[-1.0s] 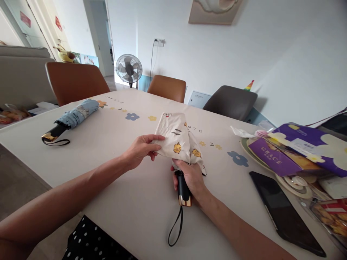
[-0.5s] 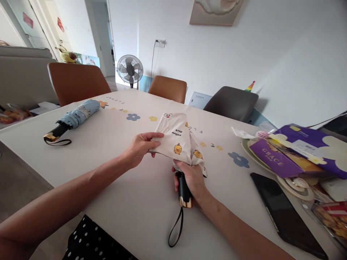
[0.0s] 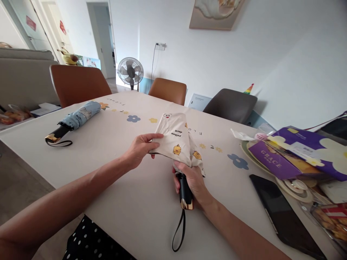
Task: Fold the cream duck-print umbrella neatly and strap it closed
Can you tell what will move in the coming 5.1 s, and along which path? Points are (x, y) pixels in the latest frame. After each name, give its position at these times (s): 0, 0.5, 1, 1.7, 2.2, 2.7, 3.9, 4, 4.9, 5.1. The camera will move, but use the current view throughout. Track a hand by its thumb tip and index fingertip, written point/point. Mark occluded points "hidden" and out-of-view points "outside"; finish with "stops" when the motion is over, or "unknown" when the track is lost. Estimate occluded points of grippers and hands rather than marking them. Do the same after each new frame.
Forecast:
left hand: (161, 145)/(164, 137) (162, 153)/(165, 143) (157, 119)/(154, 125) (155, 127)/(155, 131) (161, 128)/(161, 128) (183, 143)/(180, 135) (183, 134)/(185, 137) (182, 134)/(184, 137) stops
right hand: (175, 161)/(176, 169) (180, 156)/(178, 173) (172, 164)/(176, 176) (175, 162)/(175, 177) (177, 159)/(176, 173) (179, 157)/(177, 172) (174, 160)/(173, 174) stops

